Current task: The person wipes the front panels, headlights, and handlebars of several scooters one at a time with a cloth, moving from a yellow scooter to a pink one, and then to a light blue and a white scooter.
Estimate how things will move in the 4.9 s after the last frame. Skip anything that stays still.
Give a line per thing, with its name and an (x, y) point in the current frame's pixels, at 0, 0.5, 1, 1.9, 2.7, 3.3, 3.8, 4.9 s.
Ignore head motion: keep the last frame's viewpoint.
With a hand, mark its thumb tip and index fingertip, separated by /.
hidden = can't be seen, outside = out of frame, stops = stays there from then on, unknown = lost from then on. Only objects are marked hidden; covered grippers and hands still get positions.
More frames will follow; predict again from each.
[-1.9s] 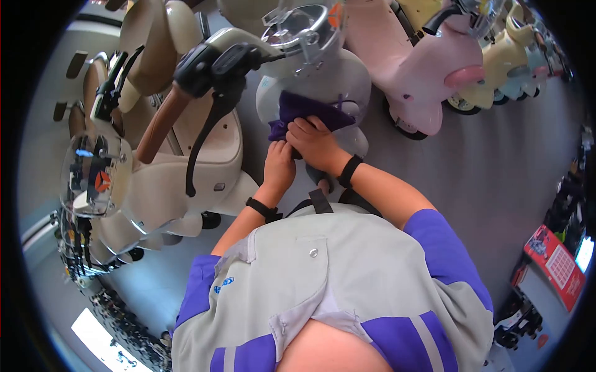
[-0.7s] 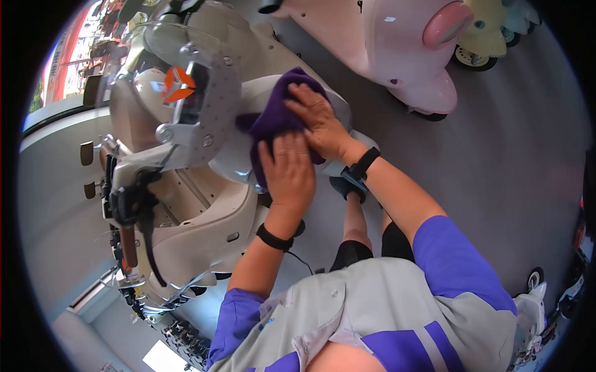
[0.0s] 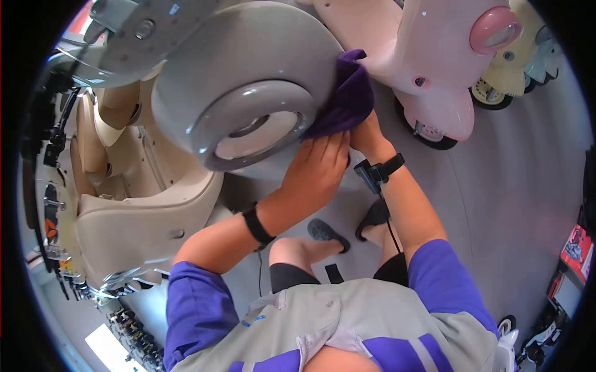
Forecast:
purple cloth: (346, 99) (342, 125) (293, 164) (228, 178) (262, 169) (286, 177) (278, 184) (265, 186)
left hand: (337, 165)/(348, 133) (326, 169)/(331, 150) (299, 189)/(287, 175) (257, 186)/(227, 177) (280, 170)/(271, 160) (300, 184)/(282, 175) (286, 191)/(272, 185) (276, 186)/(253, 178)
right hand: (330, 114)/(335, 85) (332, 130)/(336, 106) (290, 175)/(276, 161) (236, 188)/(211, 185) (259, 185)/(259, 182) (306, 182)/(282, 175) (292, 188)/(275, 182) (279, 195)/(260, 191)

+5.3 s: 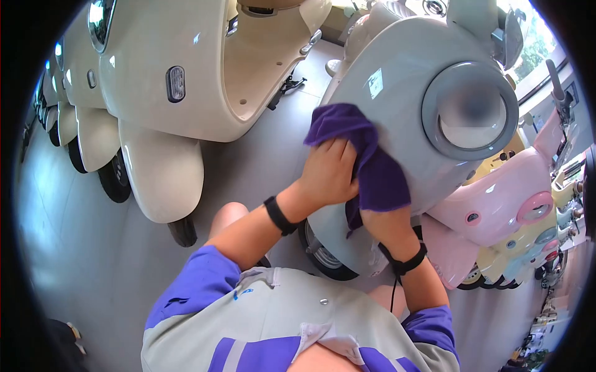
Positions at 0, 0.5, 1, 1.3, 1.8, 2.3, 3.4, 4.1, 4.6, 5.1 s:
purple cloth: (363, 158) (364, 157) (382, 109) (352, 159) (389, 168) (445, 184) (390, 230) (345, 218) (341, 221) (345, 232)
left hand: (356, 172)/(356, 141) (353, 180)/(354, 151) (368, 115)/(375, 82) (345, 166)/(344, 132) (369, 176)/(370, 141) (422, 202)/(450, 189) (374, 252)/(389, 242) (331, 242)/(334, 225) (336, 233)/(338, 219) (339, 252)/(344, 234)
right hand: (364, 190)/(362, 166) (362, 188)/(360, 167) (363, 140)/(368, 113) (355, 181)/(347, 154) (398, 198)/(401, 176) (435, 198)/(457, 185) (397, 236)/(392, 229) (338, 227)/(343, 208) (345, 237)/(356, 216) (348, 244)/(362, 223)

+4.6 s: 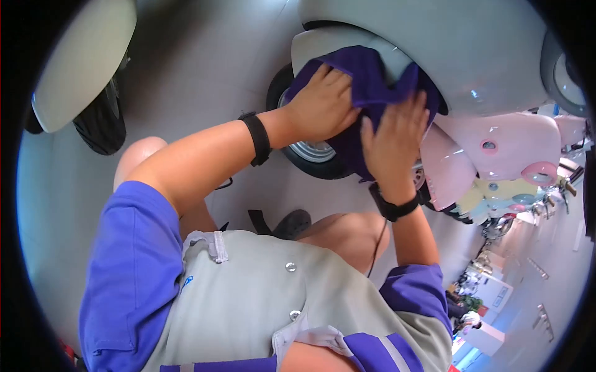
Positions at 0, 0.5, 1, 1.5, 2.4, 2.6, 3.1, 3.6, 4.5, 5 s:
purple cloth: (365, 93) (369, 111) (340, 83) (342, 80) (340, 63) (333, 114) (393, 149) (369, 128) (402, 152) (384, 145)
left hand: (356, 111)/(361, 89) (351, 142)/(368, 115) (333, 108)/(344, 80) (339, 100)/(349, 87) (338, 84)/(327, 73) (323, 144)/(324, 135) (378, 181)/(396, 169) (345, 151)/(366, 135) (368, 172)/(398, 158) (374, 193)/(397, 174)
right hand: (366, 120)/(391, 91) (369, 130)/(401, 103) (335, 127)/(346, 94) (334, 141)/(349, 103) (344, 99)/(349, 65) (355, 157)/(349, 134) (417, 167)/(431, 146) (367, 167)/(390, 144) (399, 174)/(412, 155) (389, 138)/(380, 125)

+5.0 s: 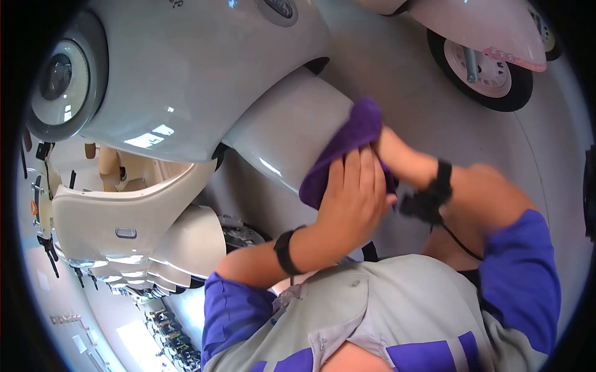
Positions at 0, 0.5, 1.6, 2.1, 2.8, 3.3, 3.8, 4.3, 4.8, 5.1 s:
purple cloth: (343, 149) (331, 119) (297, 141) (184, 139) (149, 165) (147, 168) (183, 164) (166, 160) (239, 136) (222, 144)
left hand: (379, 196)/(377, 157) (342, 154)/(317, 109) (304, 174)/(285, 146) (195, 202)/(170, 196) (176, 172)/(163, 173) (178, 178)/(156, 174) (192, 160)/(182, 154) (198, 159)/(180, 158) (255, 133)/(260, 127) (239, 130)/(233, 127)
right hand: (351, 128)/(342, 124) (332, 85)/(327, 92) (320, 145)/(318, 123) (245, 89)/(196, 58) (140, 164)/(127, 166) (147, 163)/(124, 162) (192, 172)/(177, 169) (172, 166)/(149, 166) (244, 145)/(234, 134) (227, 152)/(223, 144)

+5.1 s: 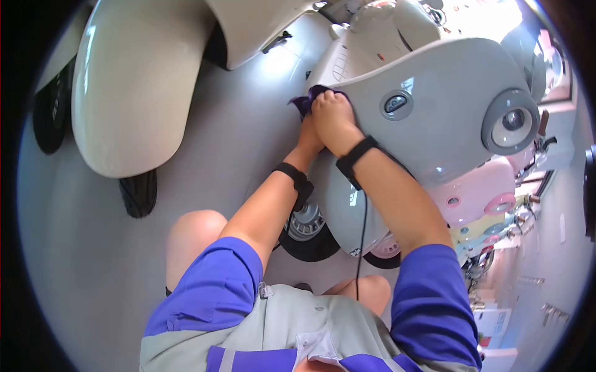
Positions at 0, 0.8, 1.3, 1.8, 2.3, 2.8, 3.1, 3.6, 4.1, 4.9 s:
purple cloth: (312, 99) (429, 170) (459, 167) (442, 182) (557, 189) hidden hidden hidden hidden hidden
left hand: (336, 122)/(330, 110) (409, 173)/(429, 159) (442, 176)/(460, 165) (431, 188)/(438, 186) (560, 208)/(553, 173) unknown
right hand: (321, 115)/(321, 106) (437, 192)/(451, 180) (444, 186)/(472, 176) (438, 185)/(450, 176) (559, 188)/(554, 184) unknown

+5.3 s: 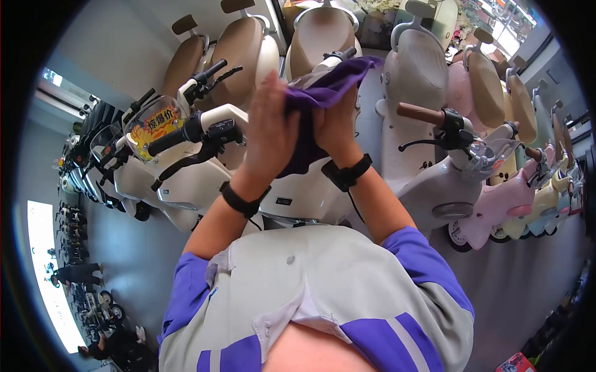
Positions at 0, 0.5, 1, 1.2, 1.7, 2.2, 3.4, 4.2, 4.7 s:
purple cloth: (315, 107) (298, 117) (283, 136) (266, 121) (259, 195) (259, 184) (302, 184) (282, 183) (255, 180)
left hand: (291, 107)/(285, 78) (276, 132)/(260, 106) (272, 170)/(266, 153) (255, 161)/(247, 142) (237, 197)/(235, 187) (251, 195)/(253, 184) (301, 202)/(297, 178) (288, 187)/(275, 164) (253, 179)/(246, 158)
right hand: (312, 103)/(322, 76) (289, 144)/(282, 122) (279, 169)/(273, 153) (265, 146)/(262, 131) (272, 207)/(265, 190) (274, 209)/(273, 181) (311, 198)/(314, 172) (299, 198)/(288, 177) (258, 188)/(250, 164)

